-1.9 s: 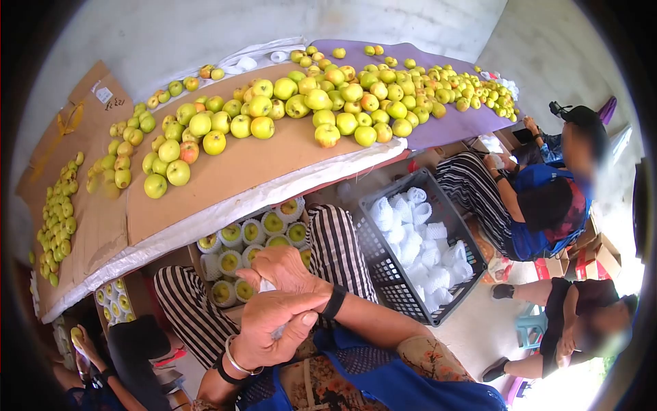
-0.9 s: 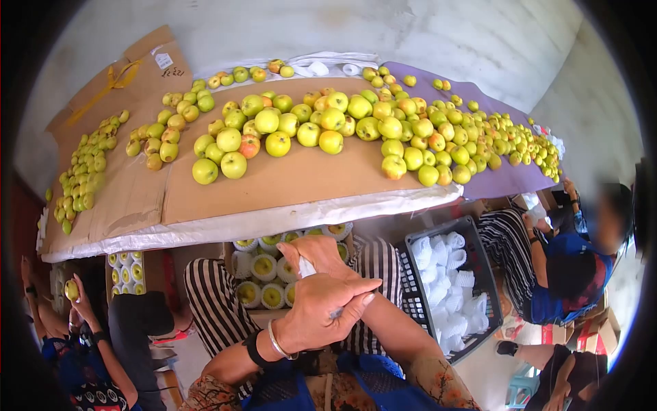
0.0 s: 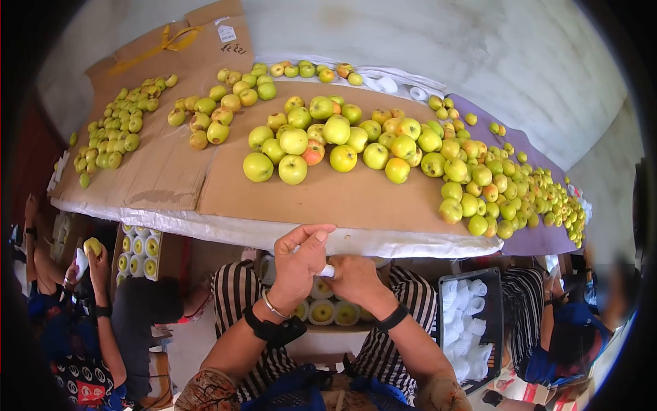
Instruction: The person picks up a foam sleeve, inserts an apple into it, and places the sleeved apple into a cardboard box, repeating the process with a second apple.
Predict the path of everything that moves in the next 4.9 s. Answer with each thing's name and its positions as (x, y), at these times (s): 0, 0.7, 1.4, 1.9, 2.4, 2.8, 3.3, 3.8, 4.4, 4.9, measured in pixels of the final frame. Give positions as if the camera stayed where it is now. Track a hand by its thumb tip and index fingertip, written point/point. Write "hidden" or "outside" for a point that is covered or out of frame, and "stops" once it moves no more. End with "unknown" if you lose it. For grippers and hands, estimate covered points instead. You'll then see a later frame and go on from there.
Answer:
white foam net sleeve: (324, 270) (324, 261) (333, 231) stops
green apple: (456, 170) (456, 170) (456, 170) (456, 170) (456, 170) (456, 170) (454, 168) (444, 184) (363, 258) (383, 256)
yellow apple with red blush: (451, 211) (451, 211) (451, 211) (446, 210) (420, 179) (419, 185) stops
left hand: (323, 232)/(334, 230) (304, 219)/(321, 206) (330, 224)/(334, 219) (325, 220)/(329, 217) (324, 217)/(327, 214) (326, 217)/(329, 213) (327, 217)/(330, 214) (337, 221)/(336, 214) (345, 230)/(336, 218) (327, 217)/(331, 211)
right hand: (323, 279)/(333, 270) (330, 278)/(335, 274) (405, 237)/(414, 225) (436, 219)/(459, 210) (421, 195)/(432, 187) (449, 182)/(457, 174) (448, 182)/(466, 161) (459, 184)/(443, 177) (369, 265)/(360, 241) (399, 256)/(374, 239)

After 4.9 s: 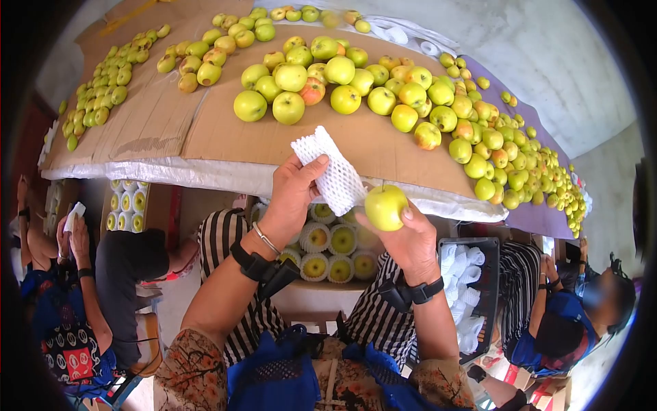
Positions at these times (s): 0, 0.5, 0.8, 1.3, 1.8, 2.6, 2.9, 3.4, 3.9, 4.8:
white foam net sleeve: (331, 171) (331, 172) (340, 174) (367, 184) (355, 177) (367, 177) (361, 178) (365, 176) (348, 186) (359, 189)
green apple: (386, 208) (382, 210) (377, 205) (392, 206) (374, 212) (381, 190) (371, 196) (380, 186) (360, 188) (361, 187)
left hand: (324, 158)/(329, 152) (327, 161)/(327, 157) (324, 163)/(311, 151) (360, 204)/(364, 181) (356, 194)/(355, 184) (357, 190)/(354, 185) (339, 174)/(337, 171) (364, 203)/(358, 191) (369, 204)/(352, 173) (366, 193)/(355, 169)
right hand: (407, 209)/(378, 186) (400, 219)/(376, 191) (392, 215)/(374, 187) (416, 216)/(385, 187) (389, 220)/(372, 188) (368, 205)/(404, 160) (361, 216)/(401, 149) (373, 201)/(406, 138) (374, 204)/(371, 140) (387, 197)/(393, 189)

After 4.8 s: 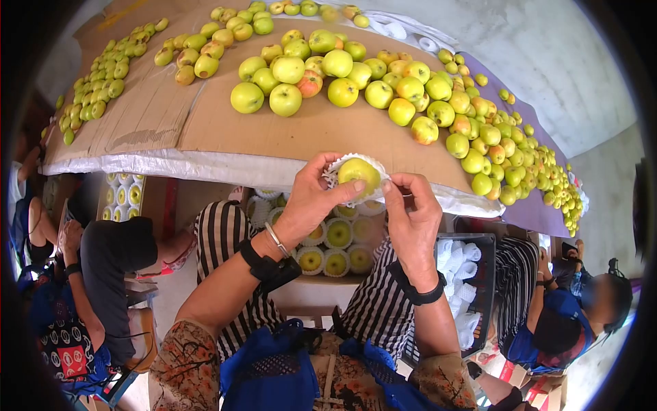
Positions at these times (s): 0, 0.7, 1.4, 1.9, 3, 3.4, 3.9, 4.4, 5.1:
white foam net sleeve: (355, 180) (356, 193) (340, 203) (338, 202) (339, 204) (343, 206) (351, 205) (349, 201) (349, 209)
green apple: (357, 178) (352, 191) (336, 194) (331, 193) (330, 194) (332, 195) (334, 191) (338, 195) (347, 206)
left hand: (363, 184)/(352, 160) (343, 168)/(359, 159) (337, 169)/(341, 167) (323, 162)/(331, 163) (325, 165)/(327, 167) (329, 168)/(332, 170) (339, 173)/(336, 173) (351, 175)/(344, 175) (346, 173)/(354, 172)
right hand: (384, 188)/(390, 180) (346, 216)/(372, 167) (349, 227)/(362, 224) (353, 230)/(358, 218) (348, 225)/(353, 225) (354, 222)/(360, 217) (360, 215)/(365, 206) (346, 222)/(361, 195) (375, 203)/(376, 194)

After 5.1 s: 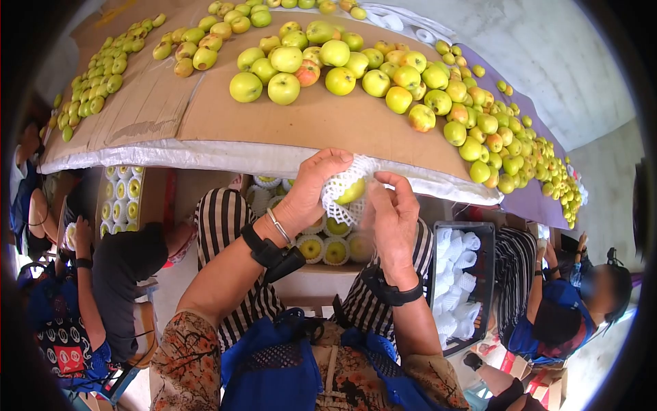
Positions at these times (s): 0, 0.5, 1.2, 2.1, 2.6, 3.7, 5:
white foam net sleeve: (348, 192) (354, 184) (355, 183) (356, 184) (357, 186) (368, 187) (360, 190)
green apple: (346, 189) (351, 184) (352, 183) (356, 186) (358, 188) (368, 187) (361, 190)
left hand: (345, 156)/(352, 156) (334, 152)/(352, 152) (356, 168)/(358, 154) (358, 168)/(364, 160) (362, 167)/(358, 151) (348, 185)/(342, 174) (359, 174)/(367, 172)
right hand: (373, 185)/(375, 178) (372, 186)/(359, 184) (391, 184)/(381, 183) (344, 210)/(383, 162) (344, 214)/(381, 164) (363, 203)/(386, 164) (346, 207)/(374, 168)

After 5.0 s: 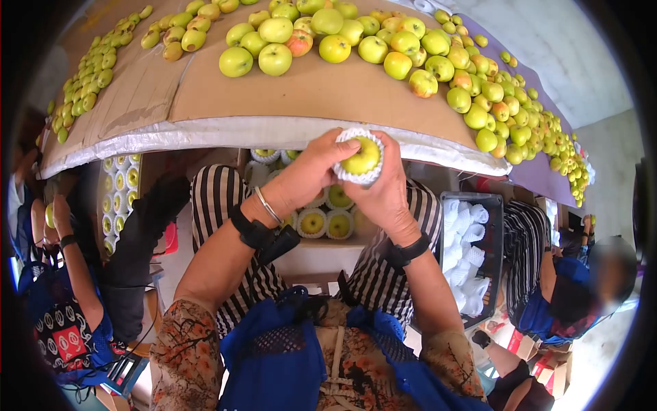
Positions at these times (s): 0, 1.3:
white foam net sleeve: (358, 156) (328, 176)
green apple: (359, 156) (329, 175)
left hand: (356, 138)/(365, 137) (218, 103)/(234, 98)
right hand: (345, 175)/(373, 132) (317, 184)/(337, 156)

